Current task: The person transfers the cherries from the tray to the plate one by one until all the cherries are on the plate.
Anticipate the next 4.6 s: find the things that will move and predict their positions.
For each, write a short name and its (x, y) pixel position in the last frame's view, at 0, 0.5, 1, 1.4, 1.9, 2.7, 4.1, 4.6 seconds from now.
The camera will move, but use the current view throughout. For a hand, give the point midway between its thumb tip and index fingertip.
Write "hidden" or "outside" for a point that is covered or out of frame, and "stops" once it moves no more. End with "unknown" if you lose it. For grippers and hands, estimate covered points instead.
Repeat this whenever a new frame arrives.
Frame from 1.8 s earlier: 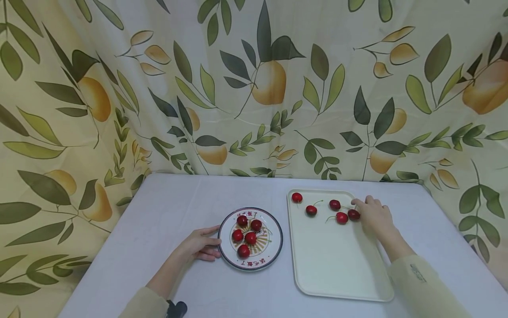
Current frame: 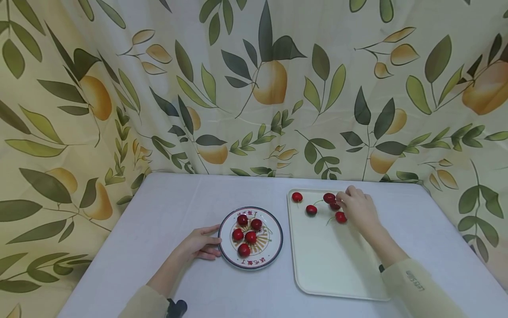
dark red cherry: (335, 205) (296, 203) (274, 215) (264, 226) (261, 231) (255, 230) stops
right hand: (347, 203) (314, 206) (291, 217) (279, 226) (276, 230) (271, 229) (342, 202) (353, 206)

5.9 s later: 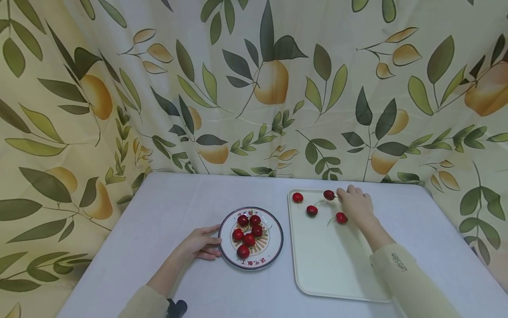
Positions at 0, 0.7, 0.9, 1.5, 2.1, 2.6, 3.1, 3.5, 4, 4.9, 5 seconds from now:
dark red cherry: (329, 195) (290, 201) (280, 208) (267, 221) stops
right hand: (348, 198) (310, 205) (299, 210) (285, 221) (282, 222) (299, 213) (327, 213) (337, 218) (346, 222) (358, 223) (359, 223)

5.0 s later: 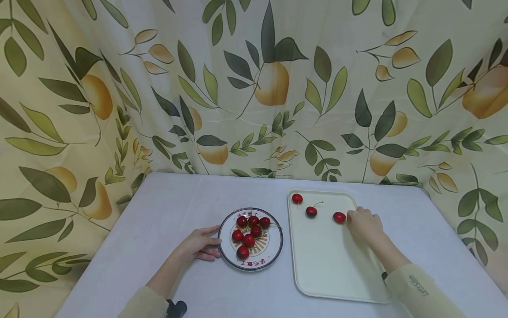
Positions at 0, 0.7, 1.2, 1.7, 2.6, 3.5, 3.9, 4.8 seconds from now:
bright red cherry: (339, 217) (323, 202) (293, 208) (273, 228) (268, 230) stops
right hand: (358, 224) (341, 210) (311, 216) (291, 231) (285, 232) (311, 208) (323, 205) (328, 212)

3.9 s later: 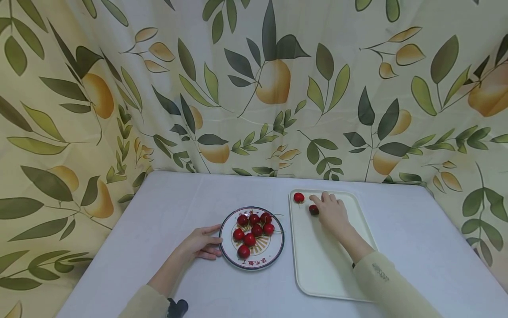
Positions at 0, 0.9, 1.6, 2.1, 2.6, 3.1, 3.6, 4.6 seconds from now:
dark red cherry: (314, 209) (314, 209) (314, 211) (310, 200) (289, 206) (270, 227) (264, 238) (264, 243)
right hand: (325, 204) (329, 211) (334, 213) (333, 202) (314, 206) (296, 226) (289, 236) (293, 216)

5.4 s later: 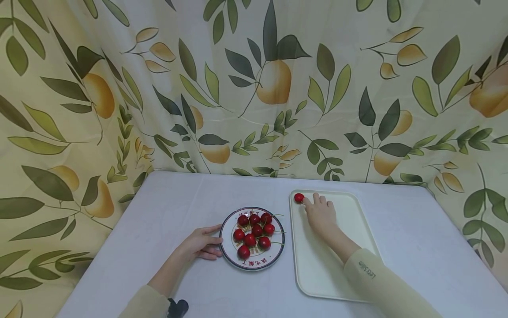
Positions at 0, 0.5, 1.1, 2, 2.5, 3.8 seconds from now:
bright red cherry: (299, 199) (300, 198) (296, 198) (270, 213) (259, 237) (256, 253)
right hand: (314, 206) (315, 205) (317, 205) (295, 221) (283, 244) (279, 254)

